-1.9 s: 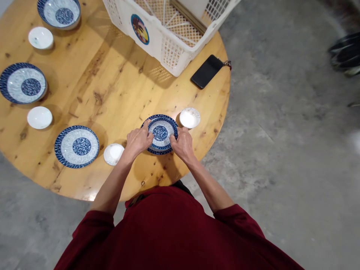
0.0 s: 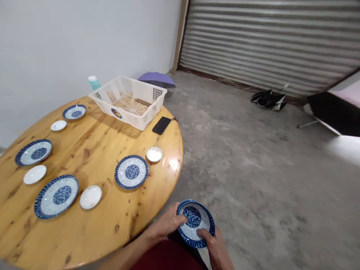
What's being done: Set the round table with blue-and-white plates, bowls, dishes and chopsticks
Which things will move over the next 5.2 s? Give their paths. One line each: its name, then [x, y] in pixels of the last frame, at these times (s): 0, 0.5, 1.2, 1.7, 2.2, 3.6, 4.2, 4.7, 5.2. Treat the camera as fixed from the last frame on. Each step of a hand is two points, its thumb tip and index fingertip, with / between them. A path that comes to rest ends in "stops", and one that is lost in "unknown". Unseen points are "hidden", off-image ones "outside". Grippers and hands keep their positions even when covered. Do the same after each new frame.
stack of blue-and-white bowls: [195, 223] [240, 211] [210, 138] [200, 120] [187, 101] [113, 105] [110, 107] [115, 110] [115, 110]
left hand: [187, 223]/[192, 216] [238, 213]/[239, 211] [206, 138]/[206, 139] [197, 119]/[197, 120] [185, 98]/[184, 102] [115, 106]/[113, 107] unknown

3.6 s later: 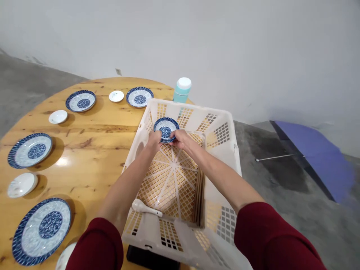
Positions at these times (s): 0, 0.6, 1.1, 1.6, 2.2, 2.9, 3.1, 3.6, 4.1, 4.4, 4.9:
right hand: [169, 137]/[169, 132] [165, 132]/[166, 129] [175, 137]/[177, 140] [205, 190]/[202, 180] outside outside outside outside outside outside outside

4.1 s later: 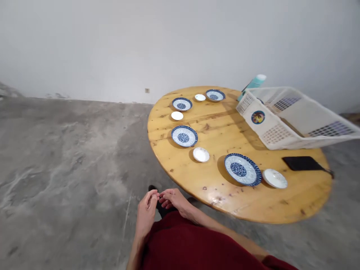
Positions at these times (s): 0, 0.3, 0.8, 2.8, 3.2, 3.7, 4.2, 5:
blue-and-white plate: [215, 95] [215, 95] [215, 95] [215, 95] [215, 95] [215, 95] [219, 91] [216, 88]
left hand: [156, 195]/[159, 193] [135, 157]/[137, 160] [129, 129]/[133, 133] unknown
right hand: [162, 197]/[160, 198] [145, 161]/[143, 161] [133, 131]/[132, 132] [163, 96]/[163, 98] [166, 91]/[165, 94] [170, 93]/[169, 97] [164, 101]/[164, 106] [173, 98]/[173, 102]

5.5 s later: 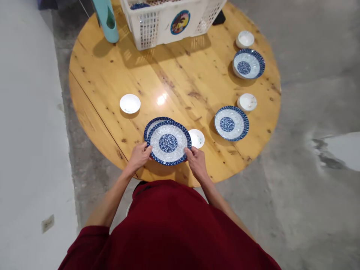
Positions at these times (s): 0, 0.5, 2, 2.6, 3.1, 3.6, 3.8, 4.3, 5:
blue-and-white plate: [169, 143] [165, 137] [162, 134] [179, 153] [207, 164] [210, 182] [221, 183] [280, 199] [283, 167]
left hand: [153, 147]/[150, 153] [148, 141]/[148, 140] [149, 132]/[146, 137] [169, 151]/[165, 156] [198, 158]/[193, 159] [199, 172]/[194, 175] [211, 173]/[207, 176] [271, 191]/[263, 193] [270, 161]/[267, 163]

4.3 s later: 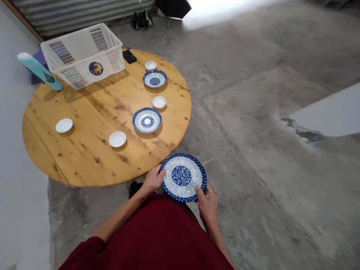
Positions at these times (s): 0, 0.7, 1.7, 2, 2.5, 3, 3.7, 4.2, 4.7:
blue-and-white plate: [182, 177] [179, 147] [149, 118] [148, 119] [148, 121] [147, 122] [144, 124] [151, 128] [163, 125]
left hand: [166, 170]/[165, 174] [162, 145]/[164, 148] [137, 126]/[139, 128] [137, 128]/[139, 129] [136, 129]/[136, 129] [134, 129]/[134, 129] [134, 125]/[135, 129] [140, 124]/[141, 128] [150, 123]/[150, 126]
right hand: [196, 186]/[194, 187] [192, 149]/[192, 152] [160, 113]/[163, 116] [159, 114]/[159, 116] [158, 116]/[159, 119] [158, 118]/[157, 119] [154, 117]/[154, 120] [161, 121]/[162, 124] [174, 121]/[171, 121]

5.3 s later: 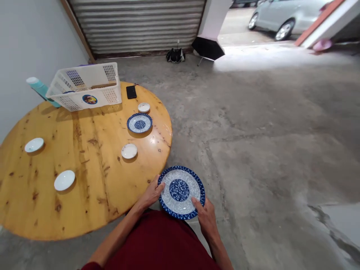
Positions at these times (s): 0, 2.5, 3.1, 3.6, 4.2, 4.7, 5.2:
blue-and-white plate: [181, 192] [144, 117] [143, 123] [142, 124] [141, 124] [144, 123] [151, 121]
left hand: [165, 183]/[166, 181] [141, 125]/[143, 126] [139, 132]/[137, 134] [138, 131]/[135, 134] [134, 127]/[134, 132] [139, 122]/[140, 128] [144, 119]/[143, 126]
right hand: [192, 195]/[191, 192] [148, 110]/[149, 112] [146, 116]/[146, 117] [146, 117]/[144, 118] [145, 116]/[149, 120] [147, 116]/[148, 121] [153, 114]/[152, 120]

